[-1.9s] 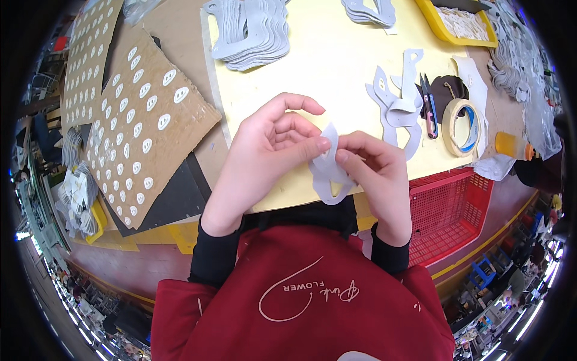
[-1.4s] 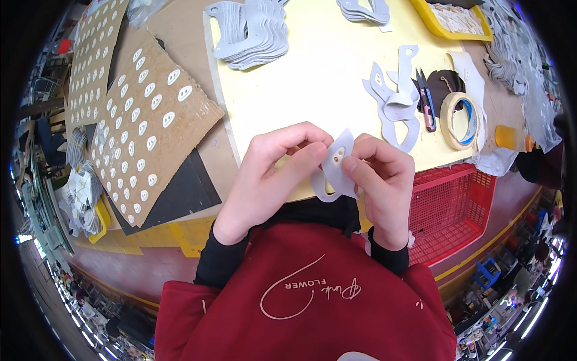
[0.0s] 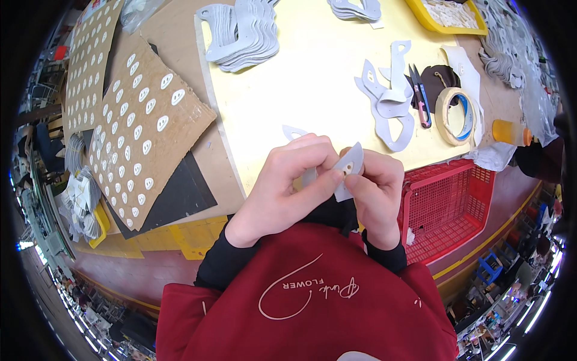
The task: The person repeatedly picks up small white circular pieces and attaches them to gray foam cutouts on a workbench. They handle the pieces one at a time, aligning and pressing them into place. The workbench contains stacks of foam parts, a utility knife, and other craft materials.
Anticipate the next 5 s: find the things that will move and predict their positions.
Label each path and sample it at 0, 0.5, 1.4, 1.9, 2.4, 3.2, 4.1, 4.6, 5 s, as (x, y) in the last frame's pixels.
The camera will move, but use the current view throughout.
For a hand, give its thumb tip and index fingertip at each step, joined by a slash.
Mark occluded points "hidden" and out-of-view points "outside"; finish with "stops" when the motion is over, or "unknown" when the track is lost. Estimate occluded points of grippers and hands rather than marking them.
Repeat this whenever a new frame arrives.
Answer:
gray foam cutout: (345, 173) (341, 172) (333, 173) (339, 170) (339, 170) (335, 143) (331, 145) (336, 164) (335, 163)
small white two-hole piece: (347, 169) (338, 169) (334, 164) (339, 165) (339, 160) (338, 123) (332, 132) (335, 155) (336, 154)
left hand: (337, 176)/(330, 178) (331, 173)/(317, 177) (328, 163)/(315, 170) (331, 172)/(314, 176) (334, 167)/(317, 174) (332, 132)/(331, 142) (323, 132)/(322, 142) (333, 146)/(325, 155) (332, 145)/(322, 158)
right hand: (345, 176)/(341, 187) (344, 163)/(341, 178) (339, 163)/(324, 166) (336, 173)/(337, 184) (344, 158)/(338, 173) (347, 127)/(340, 129) (336, 138)/(337, 141) (336, 152)/(342, 160) (337, 146)/(341, 159)

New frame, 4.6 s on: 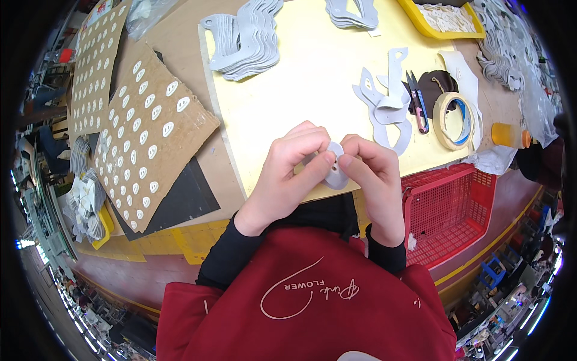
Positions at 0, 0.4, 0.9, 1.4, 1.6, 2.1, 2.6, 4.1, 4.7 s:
gray foam cutout: (335, 174) (334, 174) (336, 177) (329, 171) (327, 173) (324, 177) (323, 179) (328, 186) (326, 186)
small white two-hole piece: (334, 165) (335, 164) (337, 169) (331, 157) (330, 164) (326, 171) (321, 175) (324, 183) (322, 183)
left hand: (332, 157)/(325, 165) (331, 156)/(321, 168) (330, 168)/(323, 170) (322, 156)/(316, 161) (318, 151)/(316, 154) (311, 165)/(312, 164) (310, 173)/(299, 173) (309, 187)/(298, 188) (310, 185)/(304, 187)
right hand: (335, 162)/(341, 170) (336, 157)/(340, 169) (336, 162)/(342, 169) (331, 166)/(335, 168) (330, 174)/(334, 173) (331, 179)/(338, 182) (325, 183)/(331, 185) (325, 181)/(324, 181) (328, 184)/(331, 183)

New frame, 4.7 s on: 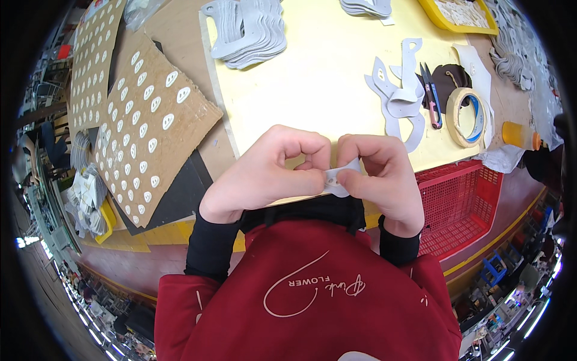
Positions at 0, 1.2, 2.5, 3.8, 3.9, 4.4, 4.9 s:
gray foam cutout: (335, 181) (344, 137) (390, 106) stops
small white two-hole piece: (332, 180) (341, 122) hidden hidden hidden hidden hidden
left hand: (319, 182)/(313, 183) (332, 116)/(337, 115) (273, 141)/(270, 121) (176, 133)/(171, 113) (175, 131)/(171, 114) (163, 141)/(161, 115) (164, 138)/(163, 123)
right hand: (338, 180)/(341, 179) (352, 144)/(353, 138) (297, 83)/(292, 54) (376, 157)/(372, 143) (371, 157)/(367, 144) (433, 137)/(438, 125) (458, 132)/(461, 126)

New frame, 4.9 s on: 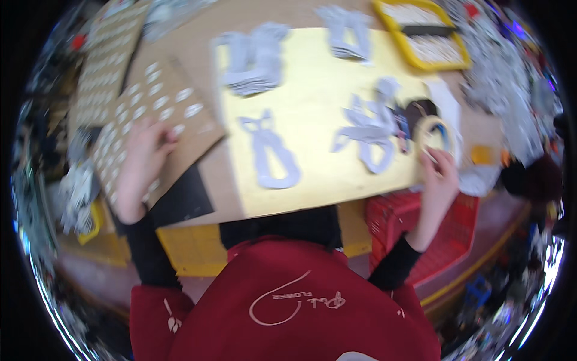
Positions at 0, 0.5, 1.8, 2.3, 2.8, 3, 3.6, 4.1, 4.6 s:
small rolled tape stick: hidden hidden (173, 127) (171, 128) (173, 142) (174, 138) (182, 131) (231, 109) (301, 104)
left hand: (165, 148)/(166, 134) (168, 151)/(177, 133) (175, 159)/(182, 136) (178, 162)/(182, 137) (156, 158)/(155, 139) (167, 157)/(170, 133) (200, 158)/(201, 133) (246, 192)/(240, 185) (241, 192)/(237, 187)
right hand: (427, 157)/(430, 152) (450, 156)/(454, 148) (202, 127)/(192, 121) (201, 123)/(194, 118) (202, 136)/(199, 132) (204, 133)/(200, 130) (215, 127)/(211, 122) (273, 110)/(270, 103) (328, 106)/(329, 103)

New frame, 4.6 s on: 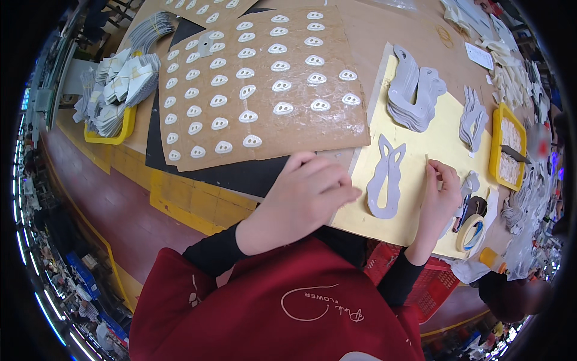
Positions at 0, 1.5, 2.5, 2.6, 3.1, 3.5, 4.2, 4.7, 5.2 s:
small white two-hole piece: (320, 106) (320, 106) (320, 106) (320, 106) (320, 106) (320, 106) (321, 99) (312, 96) (367, 153)
pink and blue thread snips: (460, 218) (466, 212) (348, 134) (348, 134) (346, 128) (352, 139) (347, 135) (450, 164) (450, 164)
left hand: (346, 203)/(348, 197) (302, 122)/(307, 99) (313, 136)/(316, 102) (313, 136)/(317, 101) (309, 120)/(311, 84) (306, 118)/(308, 95) (311, 103)/(310, 93) (305, 101)/(301, 94) (345, 150)/(350, 144)
right hand: (431, 167)/(432, 164) (470, 213)/(470, 209) (341, 139)/(351, 124) (340, 139)/(350, 123) (336, 131)/(346, 115) (343, 139)/(351, 124) (344, 135)/(354, 120) (398, 172)/(408, 155) (361, 193)/(375, 173)

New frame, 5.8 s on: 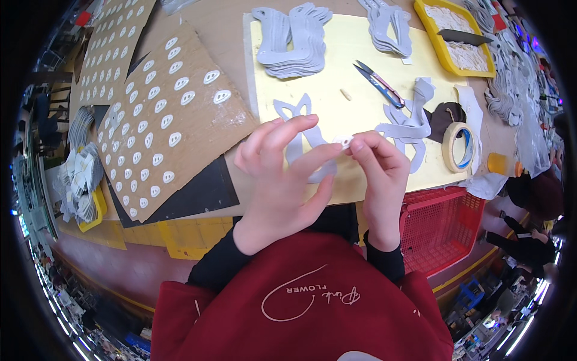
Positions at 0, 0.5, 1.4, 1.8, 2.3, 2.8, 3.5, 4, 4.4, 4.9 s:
gray foam cutout: (307, 140) (319, 151) (315, 170) (316, 174) (325, 191) (325, 184) (334, 177) stops
small white two-hole piece: (346, 142) (351, 134) (319, 135) (320, 141) (320, 141) hidden hidden hidden hidden hidden
small rolled tape stick: (345, 94) (345, 94) (345, 94) (345, 94) (345, 94) (345, 94) (321, 131) (324, 121) (331, 121) hidden
left hand: (321, 168)/(329, 143) (302, 139)/(304, 126) (305, 174)/(319, 150) (312, 172)/(312, 158) (298, 184)/(302, 160) (308, 177)/(312, 165) (314, 178)/(317, 170) stops
right hand: (351, 144)/(346, 143) (361, 135)/(361, 134) (329, 131)/(331, 124) (336, 174)/(328, 157) (353, 170)/(344, 161) (342, 162)/(341, 151) (335, 132)/(335, 125) (334, 125)/(335, 118) (341, 125)/(343, 121) (409, 126)/(409, 121)

